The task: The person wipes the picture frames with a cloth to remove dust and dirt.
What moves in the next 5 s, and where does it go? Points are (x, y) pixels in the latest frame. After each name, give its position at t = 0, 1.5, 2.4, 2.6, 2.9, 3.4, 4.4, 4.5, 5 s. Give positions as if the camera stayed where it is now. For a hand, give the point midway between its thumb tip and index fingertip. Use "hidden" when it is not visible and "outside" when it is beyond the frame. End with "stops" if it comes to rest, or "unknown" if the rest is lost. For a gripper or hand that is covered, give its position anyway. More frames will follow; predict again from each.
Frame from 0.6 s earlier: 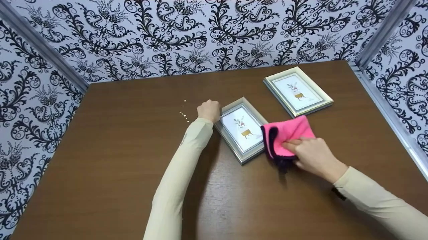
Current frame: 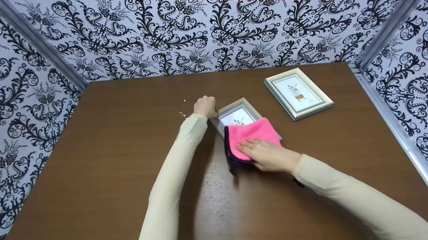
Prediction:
pink cloth with black trim: (251, 141) (249, 141) (229, 132) (230, 134) (242, 151) (226, 127) (230, 129) (239, 142) (247, 138)
right hand: (245, 155) (250, 156) (225, 158) (226, 160) (236, 178) (220, 148) (225, 143) (233, 151) (259, 144)

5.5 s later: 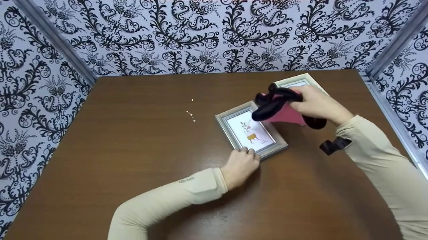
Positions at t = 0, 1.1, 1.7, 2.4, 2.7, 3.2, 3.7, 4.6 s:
pink cloth with black trim: (284, 109) (255, 111) (233, 130) (239, 122) (239, 122) (257, 113) (248, 133) (244, 134)
picture frame with deer print: (251, 132) (261, 152) (260, 153) (259, 152) (260, 153) stops
left hand: (252, 165) (237, 171) (238, 170) (237, 169) (238, 170) (238, 169) stops
right hand: (293, 106) (256, 122) (241, 141) (244, 138) (246, 134) (259, 126) (258, 145) (251, 145)

